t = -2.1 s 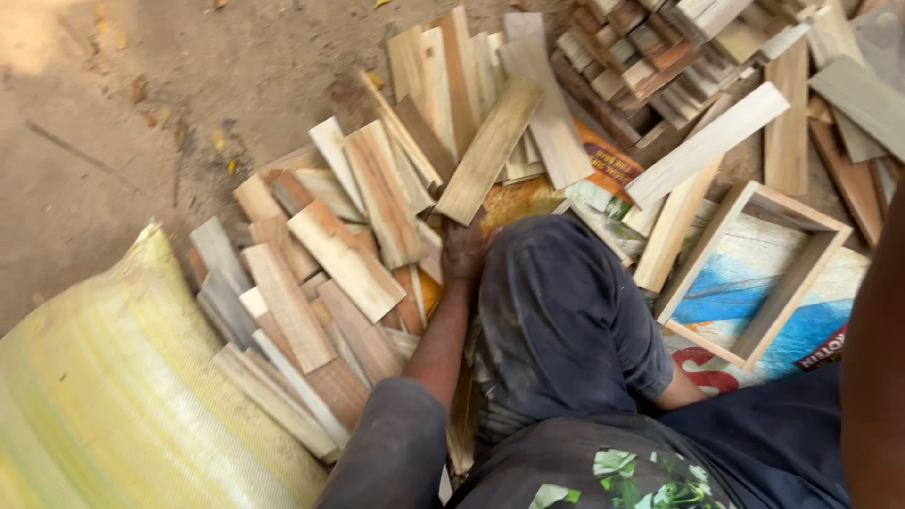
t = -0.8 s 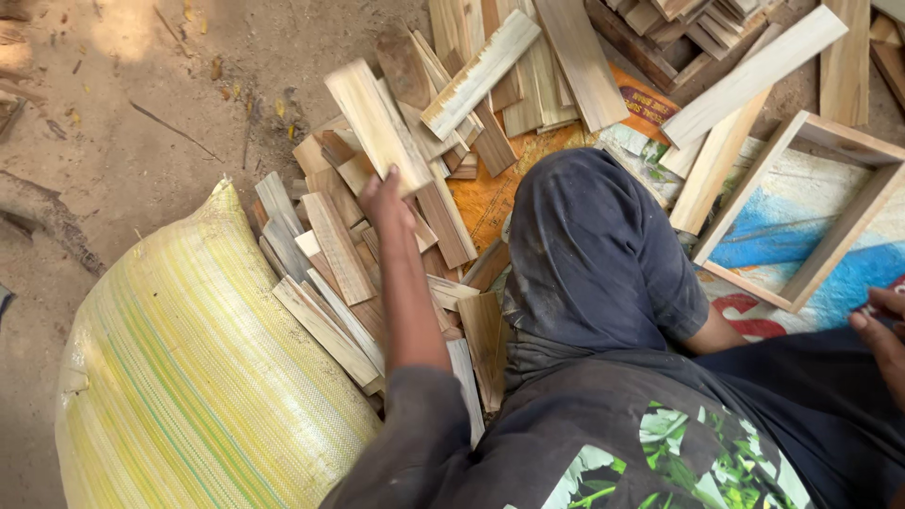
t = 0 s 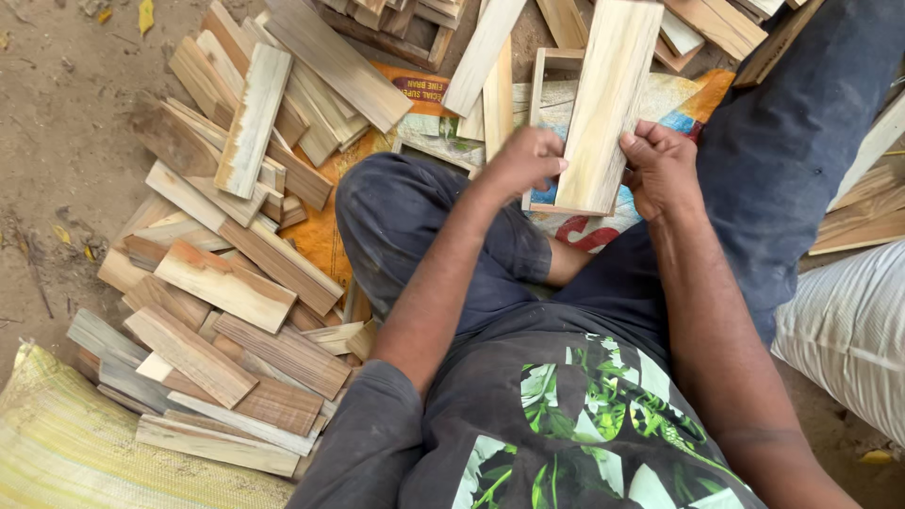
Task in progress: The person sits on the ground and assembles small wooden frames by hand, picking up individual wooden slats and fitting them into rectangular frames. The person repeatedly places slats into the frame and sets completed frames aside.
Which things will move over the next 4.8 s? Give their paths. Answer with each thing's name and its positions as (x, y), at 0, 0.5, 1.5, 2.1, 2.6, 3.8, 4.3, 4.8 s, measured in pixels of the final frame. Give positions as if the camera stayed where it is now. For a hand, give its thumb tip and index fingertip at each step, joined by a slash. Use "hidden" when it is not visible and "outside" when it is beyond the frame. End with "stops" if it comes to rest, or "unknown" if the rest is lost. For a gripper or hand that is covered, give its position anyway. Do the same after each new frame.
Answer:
wide pale wooden plank: (609, 106) (597, 157) (553, 132) (552, 132) (541, 134) (548, 134) stops
narrow brown-streaked slat: hidden hidden hidden hidden hidden (616, 100) (592, 128) (590, 131)
left hand: (571, 162)/(571, 157) (564, 132)/(576, 124) (535, 131)/(522, 139) (533, 137)/(519, 145) (530, 137)/(512, 145) (537, 141)/(521, 136) stops
right hand: (627, 132)/(621, 123) (634, 165)/(635, 125) (568, 146)/(563, 147) (598, 143)/(610, 132) (759, 115)/(771, 104) (605, 162)/(624, 150) (591, 157)/(603, 149) (593, 157)/(600, 152)

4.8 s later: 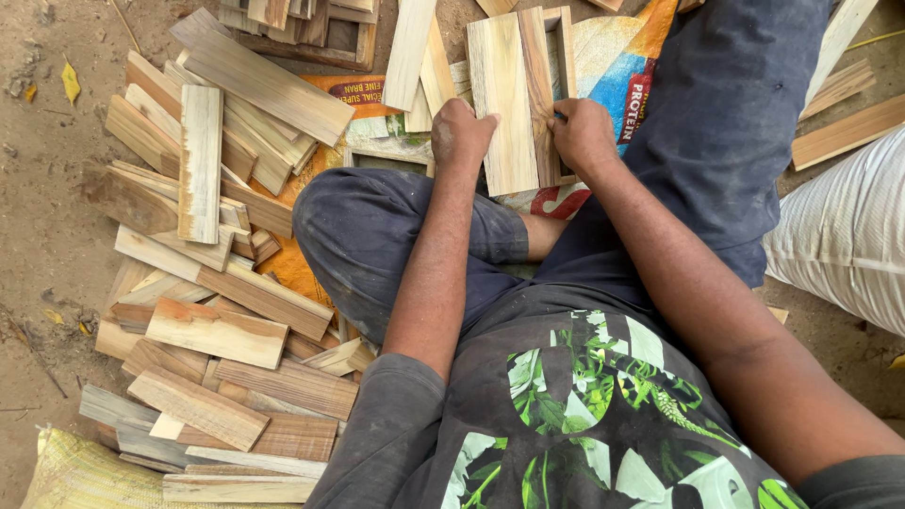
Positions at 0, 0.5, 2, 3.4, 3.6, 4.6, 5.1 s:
narrow pale slat: (837, 40) (837, 40) (837, 40) (837, 40) (837, 40) (859, 31) (895, 118)
long whitish slat: (409, 49) (409, 49) (409, 49) (411, 29) (409, 31) (391, 26) (391, 26)
long yellowish slat: (437, 68) (437, 68) (437, 68) (437, 68) (437, 68) (466, 41) (484, 49)
left hand: (495, 118)/(471, 120) (510, 116)/(473, 115) (511, 119)/(477, 121) (428, 110)/(436, 114) (410, 102)/(408, 101) (442, 109)/(407, 93) (476, 102)/(470, 117)
right hand: (549, 121)/(555, 115) (542, 122)/(560, 123) (552, 113)/(557, 88) (593, 119)/(612, 104) (593, 127)/(609, 129) (822, 19)/(875, 26) (875, 104)/(867, 101)

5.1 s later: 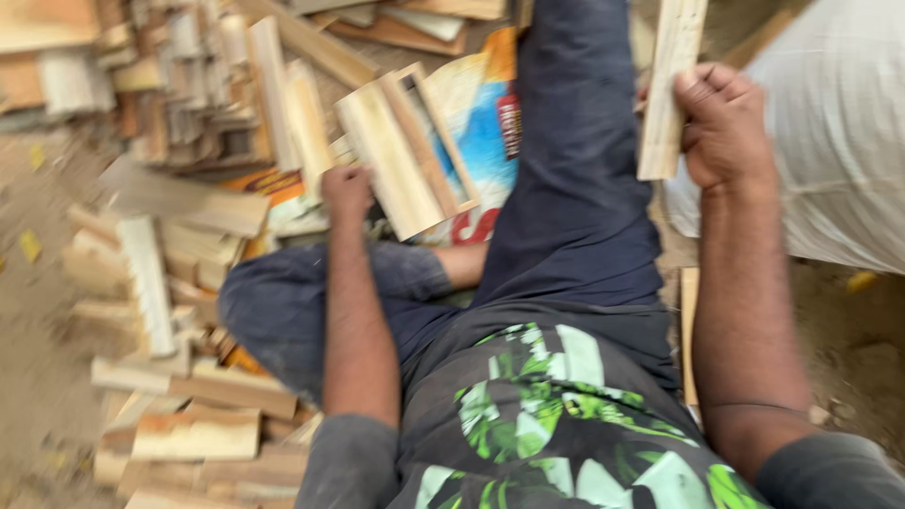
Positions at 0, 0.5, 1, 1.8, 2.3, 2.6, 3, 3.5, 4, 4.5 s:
wide pale wooden plank: (389, 161) (390, 160) (390, 158) (392, 158) (391, 158) (390, 158) (349, 119) (398, 141) (405, 151) (433, 147)
narrow brown-streaked slat: (419, 146) (419, 146) (413, 147) (400, 157) (388, 171) (377, 186) (320, 256) stops
narrow pale slat: (672, 82) (425, 133) (417, 141) (410, 154) (401, 168) (394, 178) (350, 236) (350, 236) (350, 236) hidden
long yellowish slat: (310, 130) (260, 188) stops
left hand: (370, 163)/(369, 176) (382, 170)/(369, 181) (386, 174)/(375, 187) (395, 173)/(369, 183) (395, 171)/(368, 179) (396, 172)/(369, 180) (342, 159)/(331, 158) (370, 162)/(360, 153) (383, 153)/(392, 149) (406, 171)/(406, 151)
right hand: (669, 72)/(663, 71) (447, 131)/(453, 124) (454, 143)/(464, 142) (454, 147)/(463, 149) (451, 145)/(463, 147) (449, 146)/(465, 150) (439, 122)/(448, 78) (427, 118)/(429, 87) (425, 121)/(413, 106) (435, 105)/(422, 96)

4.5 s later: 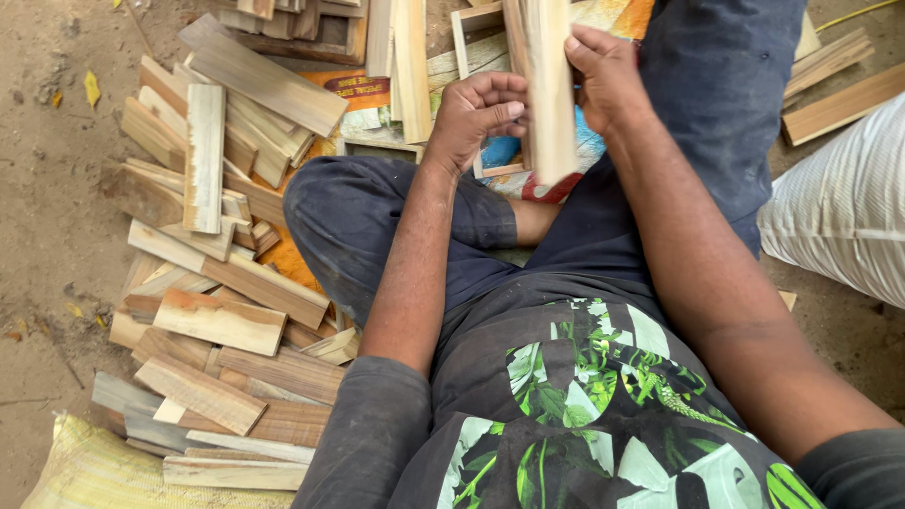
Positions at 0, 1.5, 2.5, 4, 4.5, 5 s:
wide pale wooden plank: (549, 85) (490, 90) (489, 86) outside hidden hidden
narrow brown-streaked slat: (518, 49) (518, 49) (518, 49) outside hidden hidden
narrow pale slat: hidden (545, 71) (538, 66) outside hidden hidden
left hand: (516, 102)/(520, 81) (472, 87)/(462, 89) (483, 100)/(459, 104) (122, 22)/(102, 4) (324, 240)/(291, 234) (325, 237)/(297, 235)
right hand: (565, 39)/(552, 26) (555, 82)/(566, 82) (553, 81)/(567, 100) outside unknown

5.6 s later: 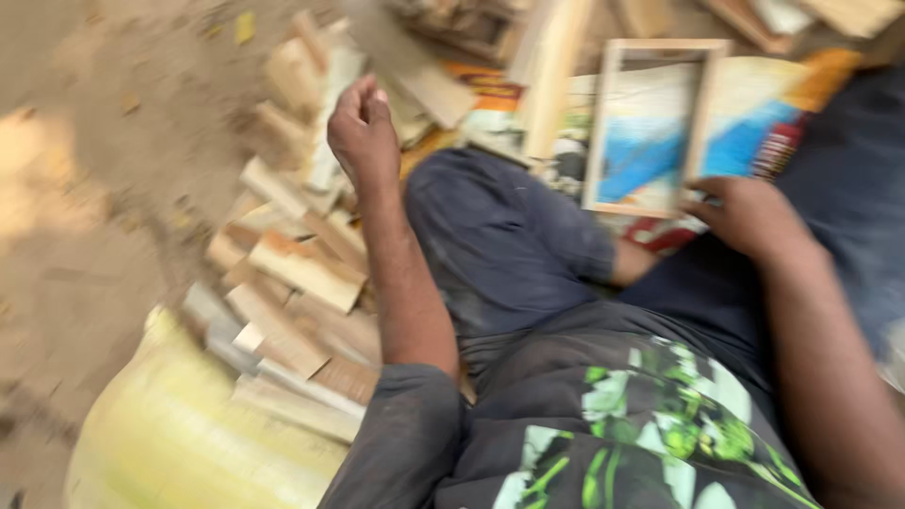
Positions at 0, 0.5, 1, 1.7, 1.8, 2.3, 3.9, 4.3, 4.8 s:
wide plank with grey-brown and pale faces: (410, 64) (410, 64) (333, 133) (308, 194) (361, 165) (601, 78) (608, 122) (608, 124) (615, 124)
short pinkish-grey slat: hidden hidden (299, 94) (298, 228) stops
left hand: (377, 107)/(368, 93) (412, 83)/(386, 100) (331, 140)/(315, 148) (304, 191)/(359, 206) (356, 158)/(411, 170) (576, 89)/(581, 69) (599, 120)/(585, 134) (600, 124)/(589, 127) (607, 127)/(592, 130)
right hand: (693, 205)/(697, 189) (683, 201)/(687, 186) (687, 201)/(690, 183) (585, 210)/(583, 179) (575, 212)/(572, 182) (690, 143)/(665, 176) outside outside outside/(857, 114)

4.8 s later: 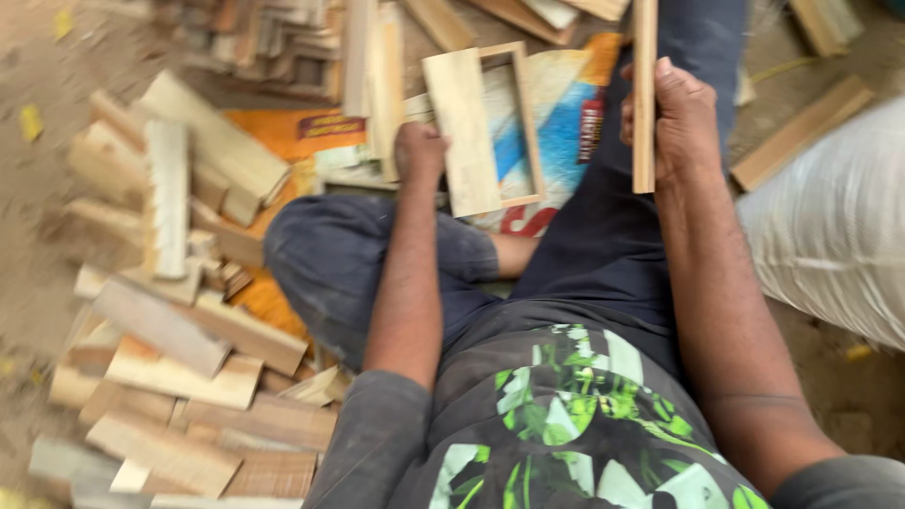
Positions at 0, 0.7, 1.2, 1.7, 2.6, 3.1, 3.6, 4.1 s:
narrow brown slat: (643, 92) (503, 124) stops
right hand: (660, 59)/(631, 77) (510, 125)/(507, 117) (513, 125)/(516, 120) (507, 128)/(515, 128) (624, 77)/(634, 72) unknown

